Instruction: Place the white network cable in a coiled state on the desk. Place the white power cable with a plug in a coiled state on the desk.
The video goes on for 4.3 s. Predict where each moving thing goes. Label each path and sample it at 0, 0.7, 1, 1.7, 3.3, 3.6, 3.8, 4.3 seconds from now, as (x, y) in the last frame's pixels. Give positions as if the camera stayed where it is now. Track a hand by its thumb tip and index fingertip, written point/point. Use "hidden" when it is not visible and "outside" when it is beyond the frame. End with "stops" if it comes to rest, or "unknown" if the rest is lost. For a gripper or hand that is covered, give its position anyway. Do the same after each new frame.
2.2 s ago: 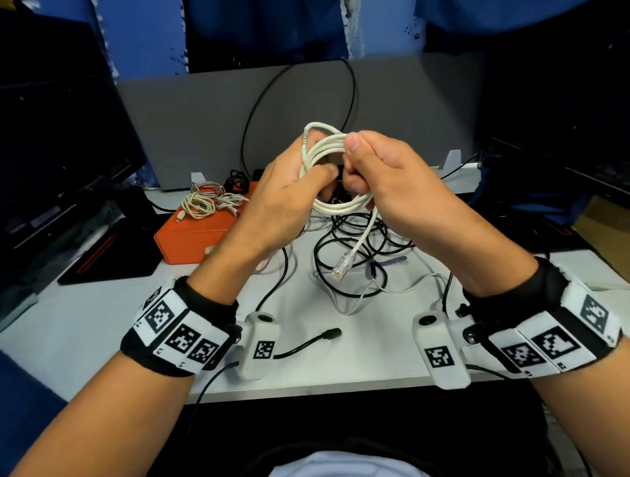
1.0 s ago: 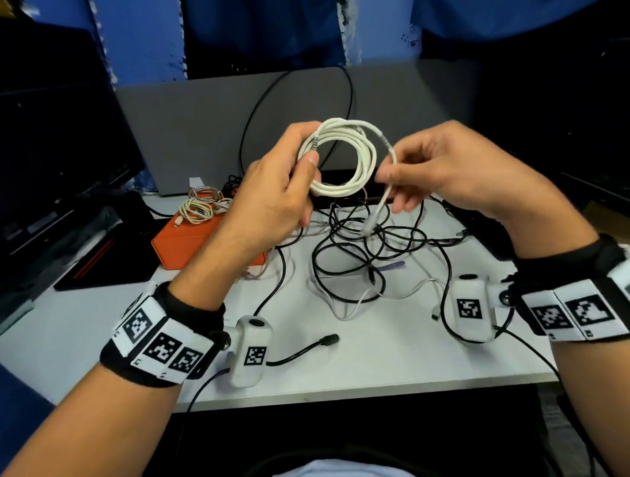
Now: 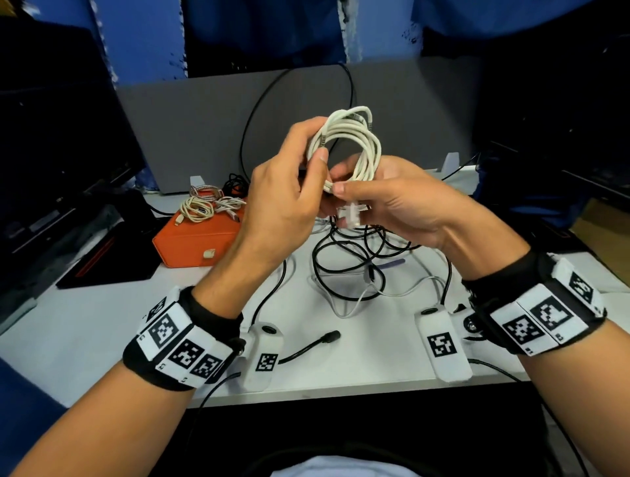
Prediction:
white network cable: (345, 152) (313, 152) (309, 187) (281, 183) hidden (295, 193) (305, 199) (297, 208)
white power cable with plug: (268, 263) (268, 263) (268, 263) (268, 263) (355, 224) (355, 225) (352, 225) (351, 247)
tangled black cable: (352, 256) (352, 256) (352, 256) (352, 256) (409, 228) (409, 227) (407, 226) (408, 220)
thin white cable: (364, 294) (364, 294) (364, 294) (364, 294) (413, 287) (416, 290) (414, 289) (418, 278)
left hand: (321, 151)/(327, 123) (298, 152)/(301, 146) (291, 151)/(303, 148) (277, 164)/(291, 163) unknown
right hand: (333, 192)/(332, 188) (350, 159)/(328, 158) (340, 180)/(318, 179) (327, 196)/(322, 216) (370, 278)/(366, 250) (374, 284)/(365, 251) (374, 288)/(363, 255) (381, 265)/(373, 256)

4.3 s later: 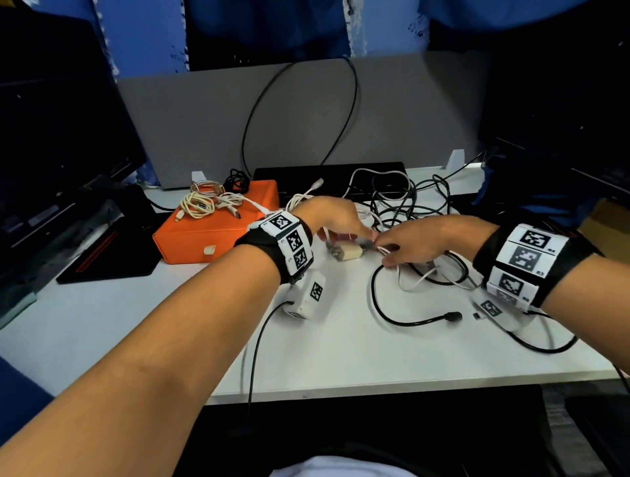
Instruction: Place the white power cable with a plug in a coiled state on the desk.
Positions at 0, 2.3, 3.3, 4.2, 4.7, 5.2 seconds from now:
white power cable with plug: (352, 246) (228, 41) (292, 172) (318, 190) (312, 175) (304, 173)
tangled black cable: (411, 218) (381, 264) stops
left hand: (374, 235)/(350, 242) (111, 38)/(115, 57) (275, 111)/(306, 101) (320, 154)/(338, 178) (310, 126)/(355, 137) (318, 154)/(340, 150)
right hand: (383, 264)/(375, 254) (472, 150)/(466, 150) (337, 200)/(321, 207) (362, 117)/(345, 136) (366, 112)/(356, 135) (328, 216)/(344, 231)

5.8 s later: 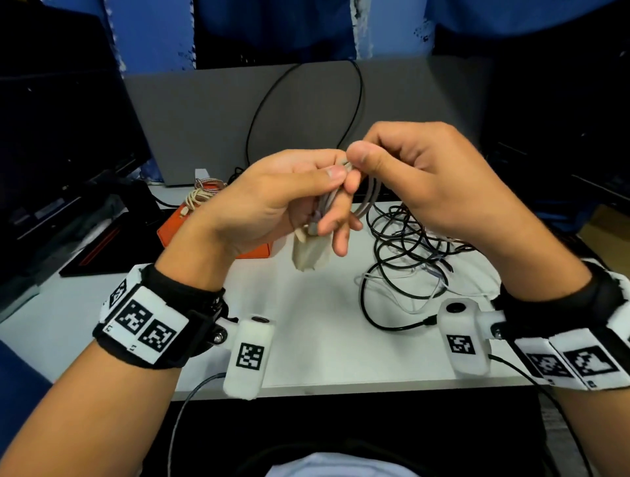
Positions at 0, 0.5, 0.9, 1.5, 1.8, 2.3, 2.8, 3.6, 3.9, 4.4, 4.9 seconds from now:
white power cable with plug: (335, 202) (362, 187) (304, 133) (323, 208) (314, 178) (313, 152) (312, 193) (340, 165) (335, 164) (356, 161) (351, 146)
left hand: (344, 172)/(352, 196) (346, 134)/(404, 152) (274, 97)/(308, 88) (339, 179)/(325, 220) (300, 143)/(305, 169) (289, 106)/(333, 104) (335, 162)/(330, 200) (326, 117)/(339, 149) (323, 123)/(330, 157) (333, 215)/(337, 205) (344, 135)/(335, 120)
right hand: (347, 146)/(356, 181) (385, 100)/(388, 143) (356, 177)/(338, 168) (341, 190)/(358, 188) (356, 163)/(352, 183) (349, 169)/(335, 173) (328, 183)/(334, 194) (366, 127)/(348, 164) (369, 122)/(356, 161) (387, 113)/(385, 154) (377, 121)/(368, 160)

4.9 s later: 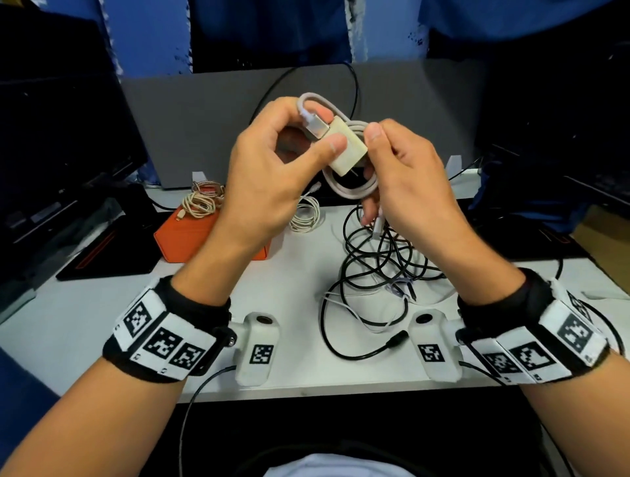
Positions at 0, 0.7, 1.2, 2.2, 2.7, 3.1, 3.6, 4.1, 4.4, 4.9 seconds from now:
white power cable with plug: (345, 149) (352, 155) (340, 167) (335, 150) (305, 135) (310, 148) (323, 181) (330, 175) (328, 191) (324, 192)
left hand: (337, 138)/(329, 124) (351, 150)/(350, 203) (328, 156)/(316, 177) (321, 143)/(322, 154) (292, 128)/(297, 145) (296, 142)/(309, 147) (309, 161)/(307, 189) (320, 187)/(319, 148) (327, 193)/(336, 171) (325, 200)/(321, 186)
right hand: (370, 125)/(362, 162) (362, 120)/(350, 150) (361, 145)/(346, 173) (344, 136)/(330, 161) (349, 158)/(322, 168) (351, 154)/(320, 161) (340, 189)/(321, 192) (339, 202)/(326, 188) (340, 209)/(321, 193) (337, 198)/(318, 202)

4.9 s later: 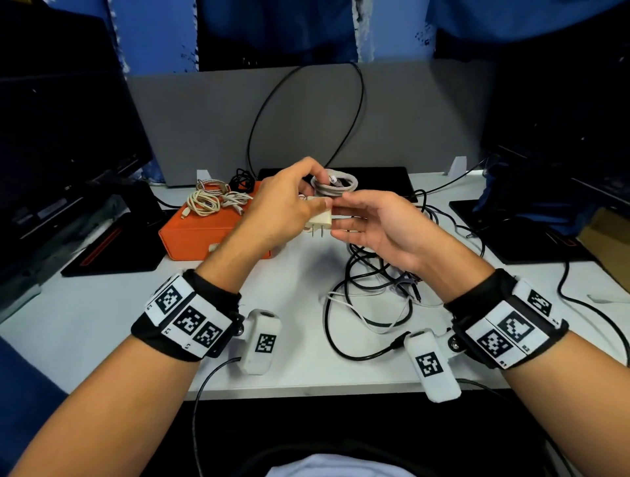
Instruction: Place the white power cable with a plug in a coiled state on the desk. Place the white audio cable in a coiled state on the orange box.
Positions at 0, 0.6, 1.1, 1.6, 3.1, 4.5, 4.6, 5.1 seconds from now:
white network cable: (310, 216) (310, 216) (310, 216) (310, 216) (320, 206) (347, 183) (348, 177) (341, 177)
white power cable with plug: (330, 192) (311, 247) (306, 241) hidden (302, 238) stops
tangled black cable: (376, 281) (399, 241) (410, 245) (414, 220) (386, 250) stops
thin white cable: (366, 305) (399, 292) (400, 272) (379, 259) (387, 252) stops
left hand: (331, 199)/(327, 186) (306, 245)/(304, 240) (298, 257)/(293, 243) (360, 246)/(357, 249) (315, 201)/(312, 199) (341, 202)/(341, 191) (341, 184)/(346, 169) (333, 158)/(328, 157)
right hand: (343, 198)/(324, 202) (390, 305)/(363, 257) (380, 247)/(387, 251) (390, 283)/(396, 276) (387, 165)/(395, 170) (350, 175)/(333, 190) (354, 176)/(337, 185) (348, 184)/(329, 193)

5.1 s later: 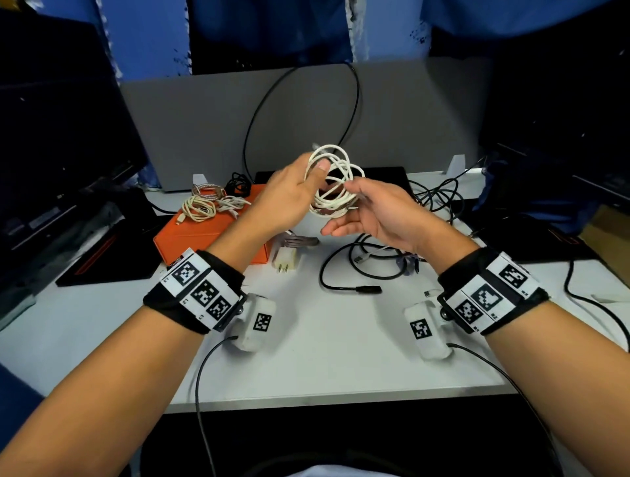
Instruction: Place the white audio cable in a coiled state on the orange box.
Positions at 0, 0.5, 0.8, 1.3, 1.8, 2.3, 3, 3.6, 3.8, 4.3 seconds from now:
white network cable: (334, 182) (345, 195) (343, 165) (326, 178) (335, 167) (364, 137) (347, 168) (339, 176) (342, 184) (414, 181)
left hand: (328, 161)/(323, 159) (361, 210)/(354, 164) (339, 157)/(332, 162) (322, 167)/(311, 170) (318, 165)/(323, 155) (270, 140)/(280, 136) (344, 192)/(337, 196) (328, 181)/(327, 165) (318, 177)/(318, 156) (329, 155)/(328, 145)
right hand: (343, 186)/(325, 196) (344, 178)/(324, 187) (349, 174)/(337, 164) (343, 178)/(336, 169) (358, 170)/(353, 163) (421, 136)/(400, 132) (364, 167)/(367, 164) (353, 185)/(364, 181) (361, 185)/(362, 197) (446, 114)/(433, 142)

